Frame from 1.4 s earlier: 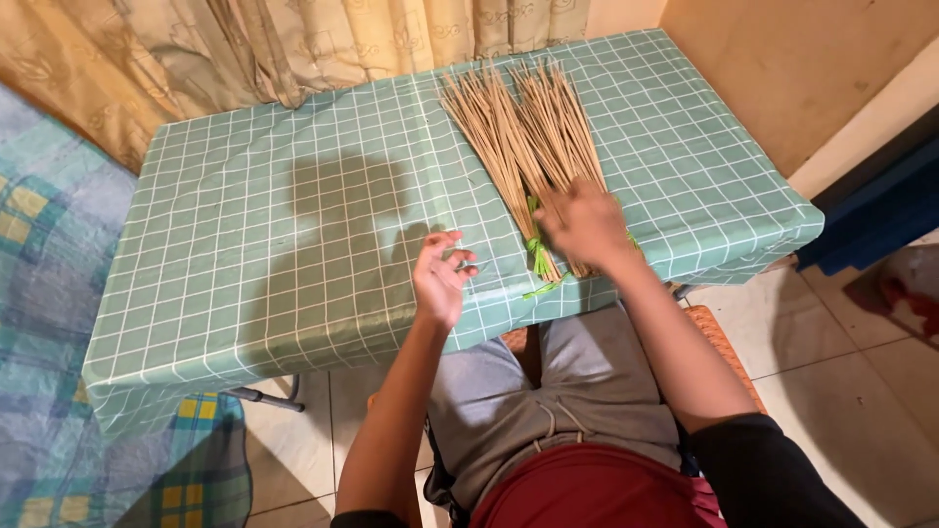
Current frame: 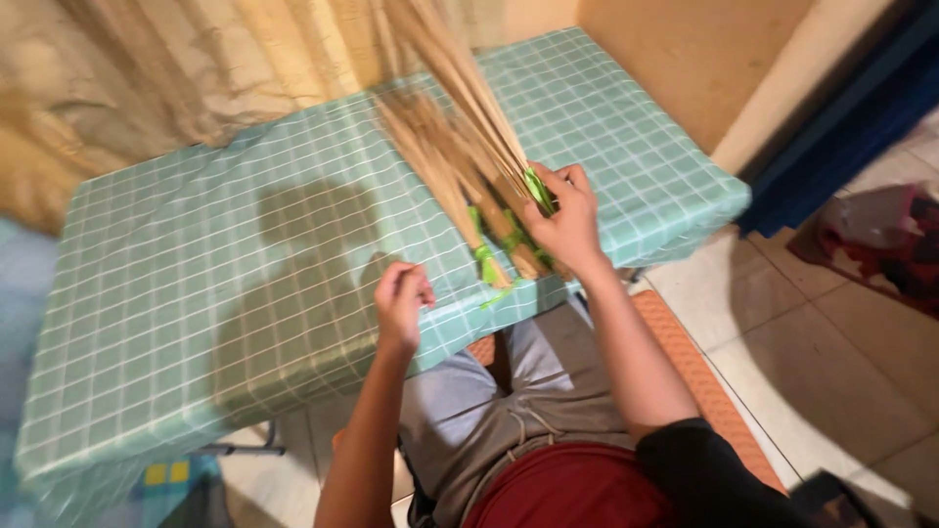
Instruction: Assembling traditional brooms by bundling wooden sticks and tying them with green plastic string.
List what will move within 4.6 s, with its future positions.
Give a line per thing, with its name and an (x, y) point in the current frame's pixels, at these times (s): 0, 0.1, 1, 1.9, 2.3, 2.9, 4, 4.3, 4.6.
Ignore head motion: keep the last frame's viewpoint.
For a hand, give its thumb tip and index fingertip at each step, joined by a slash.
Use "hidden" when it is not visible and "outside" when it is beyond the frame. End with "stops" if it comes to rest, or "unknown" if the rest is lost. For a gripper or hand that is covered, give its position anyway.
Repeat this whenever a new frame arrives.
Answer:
bundle of wooden sticks: (472, 100) (430, 126) (283, 319) (276, 320) (281, 316) (275, 300) (259, 319) (276, 318) (294, 310)
green plastic string: (538, 191) (517, 201) (445, 238) (442, 253) (476, 250) (445, 262) (421, 254) (418, 229) (457, 251)
left hand: (420, 273)/(421, 273) (425, 271)/(426, 272) (387, 259)/(389, 257) (373, 261)/(379, 259) (380, 263)/(384, 259) (348, 264)/(355, 263) (337, 266)/(343, 266) (329, 264)/(337, 264) (364, 264)/(369, 265)
right hand: (529, 203)/(532, 165) (509, 217)/(504, 180) (468, 243)/(473, 246) (453, 257)/(463, 256) (458, 260)/(469, 259) (438, 273)/(436, 273) (440, 273)/(443, 298) (440, 269)/(439, 253) (435, 265)/(453, 223)

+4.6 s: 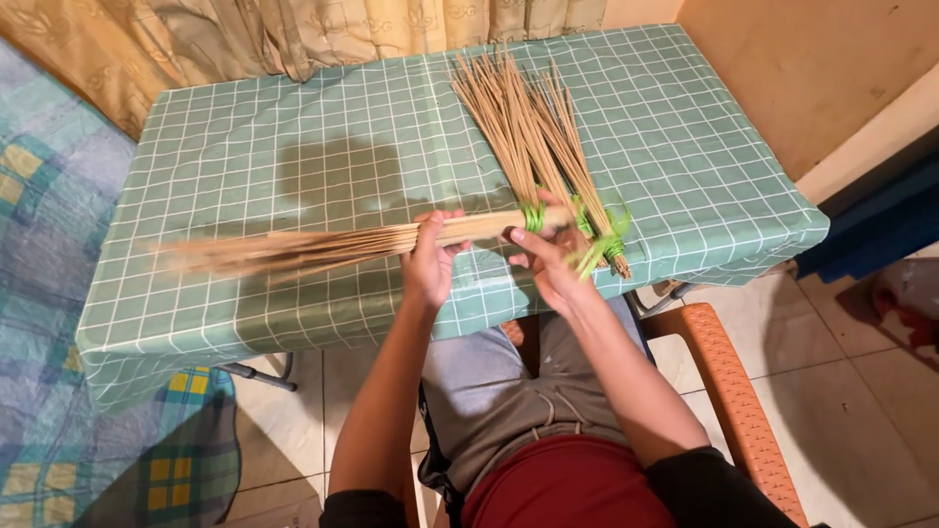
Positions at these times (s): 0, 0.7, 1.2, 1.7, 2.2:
bundle of wooden sticks: (367, 243) (343, 233) (348, 230) (357, 215) (366, 139)
green plastic string: (536, 220) (712, 130) (628, 161) stops
left hand: (439, 215)/(443, 217) (408, 215)/(415, 218) (411, 221)/(414, 229) (444, 223)/(443, 228) (449, 213)/(473, 214)
right hand: (514, 229)/(536, 193) (704, 131)/(707, 120) (677, 194)/(651, 115) (508, 250)/(514, 185) (479, 279)/(476, 227)

